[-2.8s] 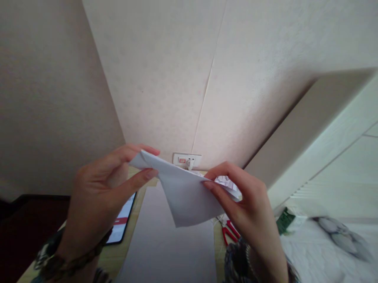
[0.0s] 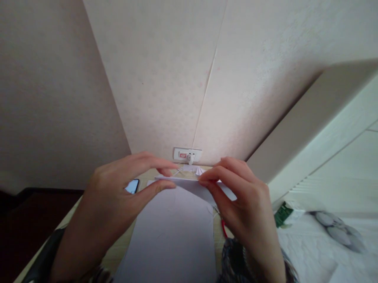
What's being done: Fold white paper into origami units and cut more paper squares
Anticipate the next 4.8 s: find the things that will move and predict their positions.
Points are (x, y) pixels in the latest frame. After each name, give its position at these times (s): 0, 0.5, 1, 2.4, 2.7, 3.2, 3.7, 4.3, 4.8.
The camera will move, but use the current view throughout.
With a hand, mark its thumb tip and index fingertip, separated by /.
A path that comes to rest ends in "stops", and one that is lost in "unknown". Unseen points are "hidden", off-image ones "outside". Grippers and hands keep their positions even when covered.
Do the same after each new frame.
diagonally folded white paper sheet: (192, 188) (193, 189) (188, 189) (185, 178) (188, 180) (175, 191) (180, 192) (193, 194) (222, 191)
left hand: (171, 170)/(172, 177) (157, 169)/(161, 180) (177, 175)/(181, 184) unknown
right hand: (205, 176)/(201, 186) (206, 175)/(202, 185) (193, 177)/(192, 184) (232, 164)/(231, 172) (223, 166)/(221, 175) (225, 165)/(223, 173) (212, 170)/(211, 177) (231, 171)/(231, 180) (264, 169)/(266, 177)

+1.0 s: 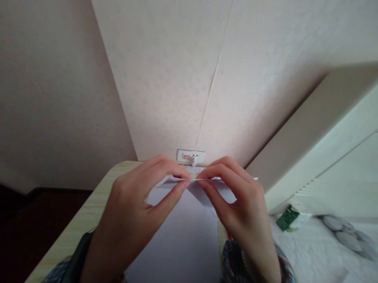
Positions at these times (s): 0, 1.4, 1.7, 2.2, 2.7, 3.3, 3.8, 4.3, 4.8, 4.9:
diagonally folded white paper sheet: (195, 191) (191, 180) (194, 182) (182, 193) (187, 194) (200, 196) (228, 194) (231, 178) (190, 168) (164, 165)
right hand: (199, 180)/(198, 186) (237, 167)/(236, 175) (228, 169)/(226, 178) (230, 168)/(228, 176) (217, 173)/(217, 180) (236, 174)/(237, 183) (269, 172)/(272, 180) (284, 163)/(288, 169) (256, 172)/(261, 189) (224, 186)/(229, 200)

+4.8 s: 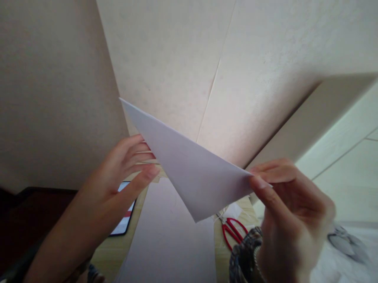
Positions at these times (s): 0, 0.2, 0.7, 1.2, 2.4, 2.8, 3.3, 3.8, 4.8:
diagonally folded white paper sheet: (189, 169) (164, 165) (165, 209) (171, 205) (190, 182) (184, 182) (200, 168) (194, 159) (180, 161)
left hand: (157, 160)/(157, 142) (145, 155)/(141, 135) (164, 180)/(169, 172) (169, 185)/(183, 166) (181, 177)/(184, 162) (172, 165)/(173, 152) (175, 176)/(170, 158) (160, 164)/(158, 154) (137, 146)/(133, 142)
right hand: (252, 174)/(257, 190) (222, 187)/(226, 201) (202, 185)/(183, 163) (208, 166)/(188, 159) (225, 183)/(226, 184) (212, 192)/(211, 193) (228, 170)/(228, 172) (237, 164)/(230, 166) (221, 173)/(222, 180)

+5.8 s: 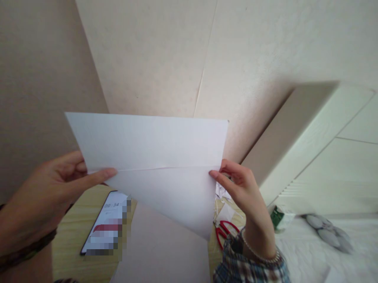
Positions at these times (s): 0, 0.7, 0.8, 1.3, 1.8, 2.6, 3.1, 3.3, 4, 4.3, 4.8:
diagonally folded white paper sheet: (162, 164) (176, 156) (174, 160) (178, 194) (176, 210) (184, 221) (185, 229) (185, 233) (186, 237) (185, 237) (185, 240)
right hand: (209, 172)/(211, 181) (218, 173)/(219, 171) (227, 168)/(231, 158) (211, 188)/(207, 198) (203, 193)/(203, 195) (194, 189)/(193, 197) (190, 196)/(190, 202) (189, 199)/(190, 203) (190, 203)/(191, 207) (190, 203)/(192, 208) (191, 202)/(193, 202)

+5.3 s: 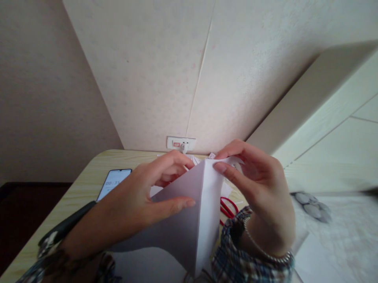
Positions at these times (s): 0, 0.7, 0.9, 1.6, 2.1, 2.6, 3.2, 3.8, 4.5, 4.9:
diagonally folded white paper sheet: (188, 219) (197, 160) (178, 145) (135, 121) (128, 116) (125, 117) (120, 112) (129, 120) (139, 132) (151, 144)
red-handled scissors: (225, 208) (225, 208) (225, 208) (225, 208) (219, 208) (216, 206) (214, 190) (221, 183) (209, 232) (201, 230)
left hand: (195, 197)/(200, 175) (178, 164)/(174, 162) (169, 150)/(159, 139) (127, 127)/(102, 107) (115, 127)/(93, 102) (105, 127)/(91, 102) (102, 127)/(90, 100) (109, 125)/(100, 105) (115, 130)/(111, 113) (134, 137)/(133, 122)
right hand: (213, 161)/(216, 166) (239, 149)/(245, 135) (231, 156)/(234, 151) (221, 178)/(219, 177) (218, 210)/(218, 201) (217, 208)/(218, 206) (212, 192)/(212, 186) (220, 187)/(223, 187) (224, 236)/(211, 229) (208, 226)/(200, 225)

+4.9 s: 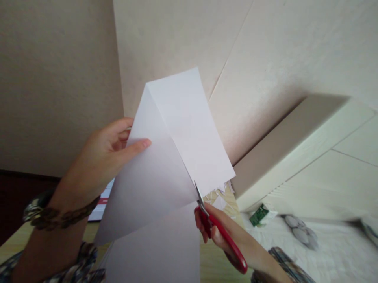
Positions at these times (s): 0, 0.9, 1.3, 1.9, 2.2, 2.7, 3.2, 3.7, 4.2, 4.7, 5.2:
diagonally folded white paper sheet: (167, 149) (170, 158) (172, 159) (171, 154) (169, 148) (174, 132) (167, 129) (157, 122) (172, 132) (173, 129) (173, 128)
red-handled scissors: (214, 222) (218, 223) (219, 225) (221, 224) (226, 235) (240, 171) (241, 164) (195, 207) (206, 204) stops
left hand: (156, 142)/(155, 129) (163, 146)/(162, 131) (162, 146)/(162, 129) (163, 153)/(159, 129) (159, 145)/(156, 129) (161, 136)/(153, 125) (161, 134)/(150, 119) (154, 130)/(144, 115) (166, 135)/(155, 123) (168, 135)/(158, 125) (170, 135)/(159, 127)
right hand: (211, 228)/(199, 231) (219, 231)/(205, 233) (218, 233)/(205, 233) (225, 231)/(208, 240) (231, 261)/(216, 249) (213, 164)/(219, 169) (217, 158)/(218, 159) (187, 200)/(188, 197) (209, 153)/(203, 159) (213, 155)/(210, 167) (215, 155)/(216, 172)

